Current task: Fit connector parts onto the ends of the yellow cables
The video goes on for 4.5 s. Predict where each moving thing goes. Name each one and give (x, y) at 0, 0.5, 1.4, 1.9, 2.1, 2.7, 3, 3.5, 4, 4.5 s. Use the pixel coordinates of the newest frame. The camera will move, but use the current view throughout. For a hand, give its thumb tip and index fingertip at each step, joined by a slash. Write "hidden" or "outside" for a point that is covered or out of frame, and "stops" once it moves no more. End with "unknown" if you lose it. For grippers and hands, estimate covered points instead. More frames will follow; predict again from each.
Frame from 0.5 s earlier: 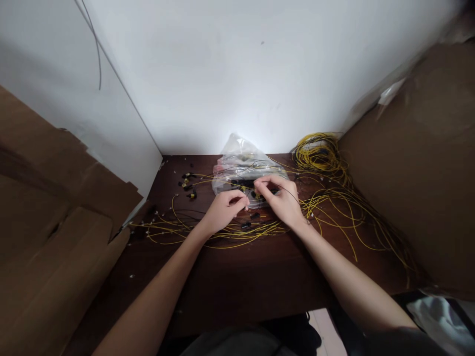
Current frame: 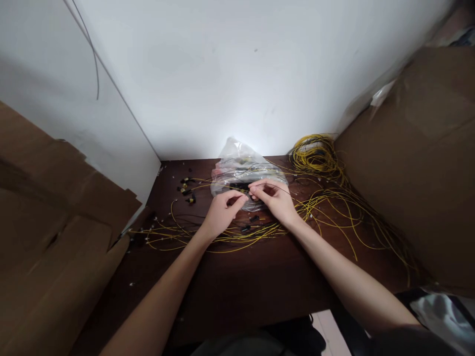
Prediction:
thin dark brown cable: (275, 186) (277, 181) (265, 189) (268, 183) (266, 186) (263, 184) (262, 185) (262, 185) stops
left hand: (248, 199)/(249, 202) (245, 196)/(243, 197) (244, 200)/(244, 198) (247, 198)/(244, 189) (249, 199)/(247, 192) (249, 200)/(249, 198) stops
right hand: (251, 190)/(249, 188) (264, 178)/(257, 180) (247, 197)/(244, 200) (255, 186)/(256, 188) (253, 189)/(254, 191) (256, 187)/(255, 189) (253, 189)/(253, 191) (255, 187)/(254, 189) (251, 189)/(250, 201) (250, 192)/(246, 189)

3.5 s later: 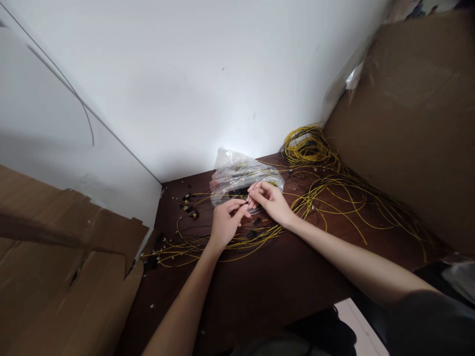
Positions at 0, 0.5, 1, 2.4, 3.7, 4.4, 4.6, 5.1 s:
left hand: (248, 206)/(249, 204) (248, 206)/(249, 204) (247, 204)/(249, 204) (247, 205)/(249, 204) (246, 204)/(249, 206) (240, 202)/(240, 201) stops
right hand: (250, 193)/(250, 194) (247, 195)/(248, 206) (246, 198)/(242, 195) (248, 194)/(248, 194) (246, 198)/(247, 198) (245, 200)/(244, 198) stops

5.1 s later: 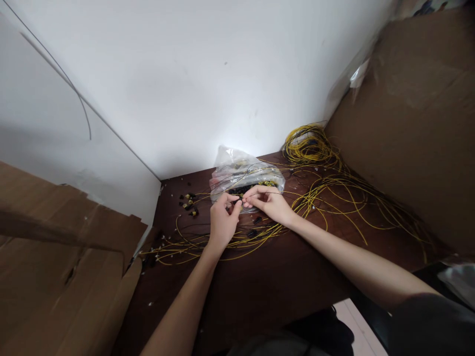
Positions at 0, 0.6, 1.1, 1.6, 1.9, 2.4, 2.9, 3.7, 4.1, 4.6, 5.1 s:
thin dark brown cable: (257, 194) (258, 192) (259, 191) (259, 194) (259, 192) (260, 193) (261, 189) (269, 193) (271, 189) (275, 193) (278, 194)

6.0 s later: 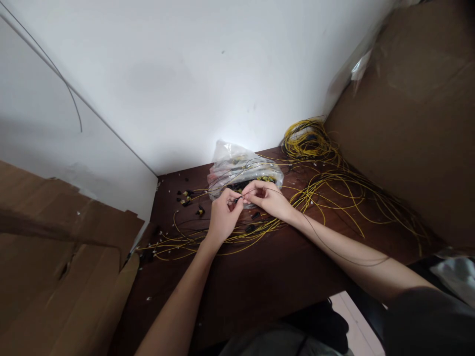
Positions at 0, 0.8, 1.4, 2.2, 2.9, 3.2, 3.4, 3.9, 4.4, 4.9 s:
thin dark brown cable: (281, 194) (282, 193) (283, 195) (285, 194) (287, 196) (288, 197) (288, 197) (291, 200) (293, 202) (294, 204)

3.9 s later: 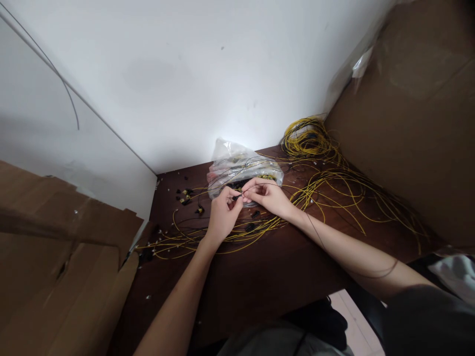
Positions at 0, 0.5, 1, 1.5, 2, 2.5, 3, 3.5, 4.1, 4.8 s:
thin dark brown cable: (291, 199) (292, 201) (294, 203) (295, 208) (295, 211) (295, 212) (285, 218) (278, 222) (275, 233) (275, 233)
small black connector sleeve: (241, 195) (241, 195) (241, 195) (241, 194) (241, 195) (241, 194) (241, 191) (233, 188) (242, 192) (242, 192)
left hand: (243, 199)/(241, 199) (243, 199)/(241, 200) (243, 199)/(241, 199) (243, 199)/(241, 199) (243, 198)/(241, 200) (243, 199)/(241, 199) (242, 195)/(240, 193) (237, 192)/(234, 186) (242, 197)/(244, 190) (244, 197)/(244, 189)

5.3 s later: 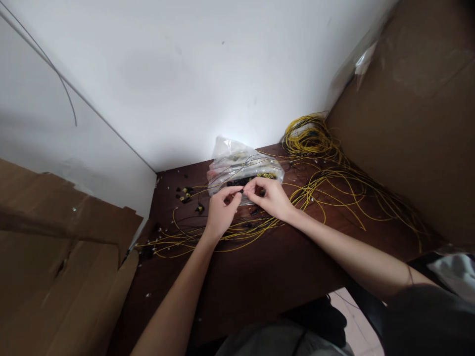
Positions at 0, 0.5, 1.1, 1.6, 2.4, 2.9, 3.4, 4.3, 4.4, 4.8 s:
right hand: (248, 193)/(245, 194) (249, 192)/(247, 193) (246, 193)/(244, 194) (246, 193)/(244, 194) (264, 183)/(254, 183) (257, 192)/(253, 191) (253, 191)/(252, 193) (250, 187)/(251, 189) (250, 187)/(248, 188) (249, 192)/(245, 192)

